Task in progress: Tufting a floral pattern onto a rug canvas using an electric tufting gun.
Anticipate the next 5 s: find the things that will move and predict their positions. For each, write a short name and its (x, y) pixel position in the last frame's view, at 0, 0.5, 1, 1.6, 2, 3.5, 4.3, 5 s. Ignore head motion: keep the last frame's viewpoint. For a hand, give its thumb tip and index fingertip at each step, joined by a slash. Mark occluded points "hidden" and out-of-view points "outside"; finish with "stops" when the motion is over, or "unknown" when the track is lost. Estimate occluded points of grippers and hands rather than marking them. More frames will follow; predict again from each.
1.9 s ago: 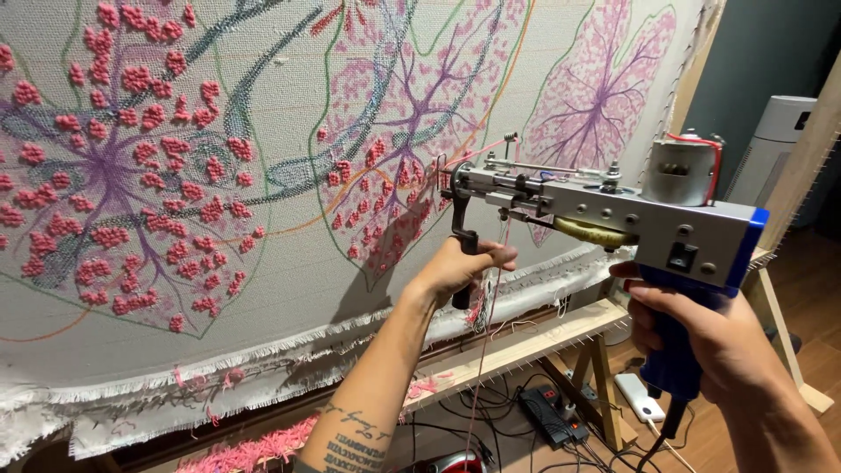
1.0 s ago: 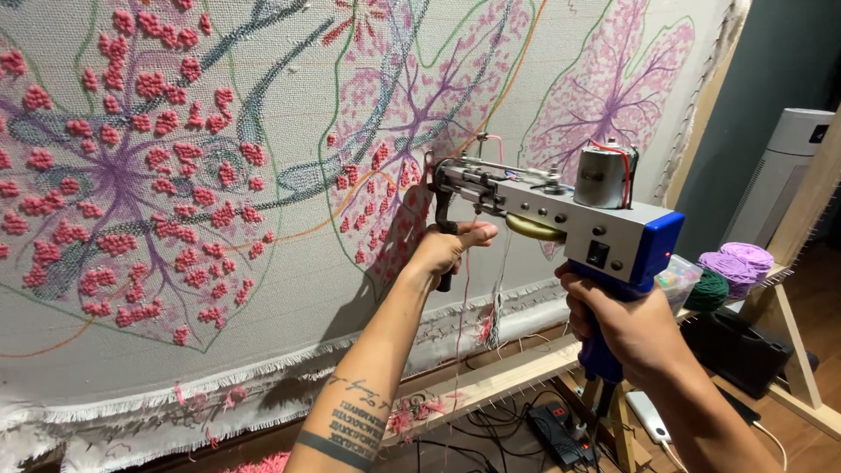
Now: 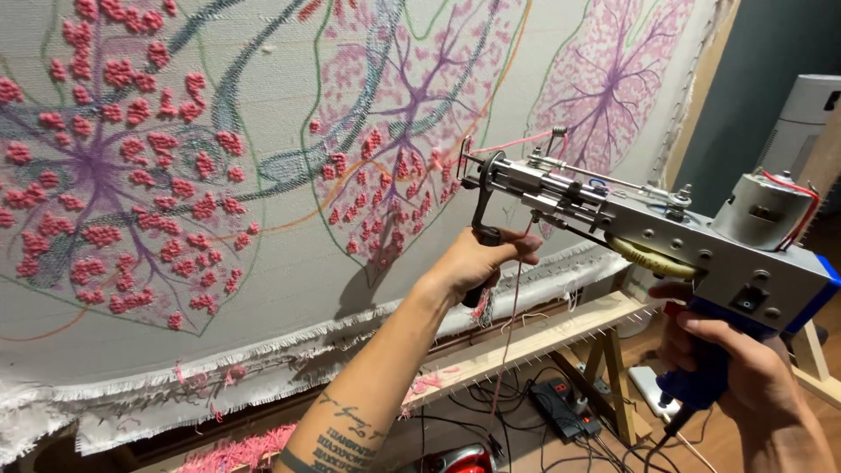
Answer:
silver and blue electric tufting gun: (683, 250) (669, 251) (661, 250) (684, 254) (675, 259) (650, 245) (616, 209) (599, 185)
left hand: (527, 244)/(537, 241) (513, 245)/(527, 240) (508, 248)/(519, 243) (444, 176)/(424, 156) (430, 168)/(423, 161) (518, 280)/(514, 263) (501, 242)/(499, 241) (493, 218)/(491, 219)
right hand: (692, 322)/(655, 299) (676, 322)/(640, 300) (670, 323)/(642, 311) (679, 325)/(646, 309) (673, 334)/(639, 316) (662, 323)/(640, 316) (614, 284)/(600, 275) (586, 255)/(580, 254)

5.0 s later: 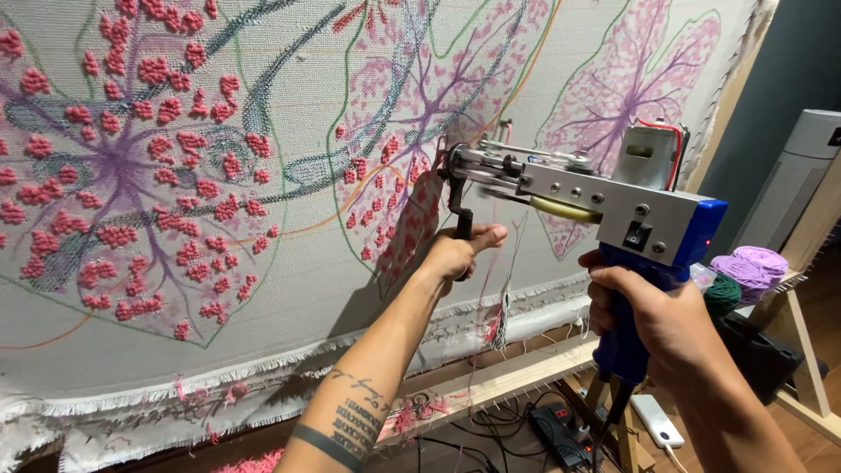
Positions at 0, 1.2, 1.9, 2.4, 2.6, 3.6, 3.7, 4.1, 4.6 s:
silver and blue electric tufting gun: (607, 205) (699, 249) (654, 242) (596, 213) (596, 208) (702, 237) (705, 234) (691, 227) (677, 234)
left hand: (503, 234)/(500, 236) (541, 271)/(533, 273) (523, 259)/(531, 261) (497, 226)/(495, 233) (499, 219)/(497, 228) (545, 250)/(556, 248) (548, 241)/(550, 245) (519, 213)/(496, 218) (443, 176)/(443, 172)
right hand: (597, 271)/(591, 270) (703, 328)/(661, 309) (655, 314)/(646, 312) (587, 279)/(579, 274) (588, 274)/(580, 268) (707, 309)/(668, 300) (708, 307)/(667, 293) (697, 297)/(658, 279) (681, 302)/(646, 289)

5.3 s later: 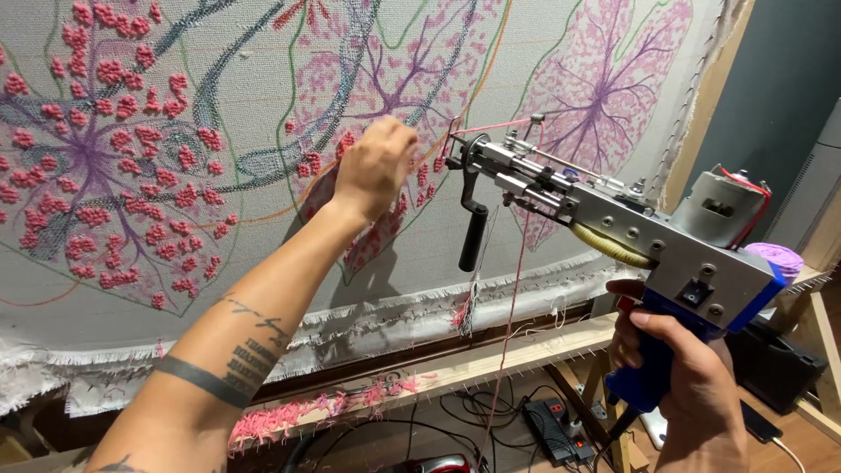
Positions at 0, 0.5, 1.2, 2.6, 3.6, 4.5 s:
silver and blue electric tufting gun: (644, 239) (607, 243) (589, 246) (560, 231) (621, 238) (550, 227)
left hand: (416, 151)/(413, 149) (456, 214)/(431, 224) (469, 236)/(471, 252) (446, 202)/(455, 219) (491, 267)/(499, 271) (460, 229)/(453, 231)
right hand: (641, 313)/(621, 295) (606, 312)/(598, 301) (592, 321)/(594, 320) (551, 300)/(544, 284) (629, 322)/(630, 316) (532, 292)/(528, 282)

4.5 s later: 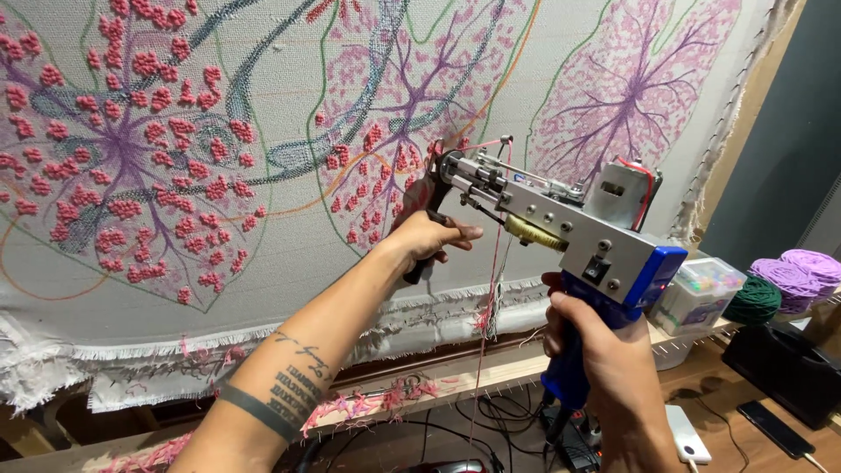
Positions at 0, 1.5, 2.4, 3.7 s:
silver and blue electric tufting gun: (573, 231) (629, 223) (674, 224) (665, 222)
left hand: (481, 233)/(473, 235) (511, 230)/(524, 235) (459, 183)/(435, 178) (444, 156)/(444, 156)
right hand: (557, 296)/(552, 286) (628, 295)/(609, 279) (674, 299)/(635, 270) (660, 287)/(629, 268)

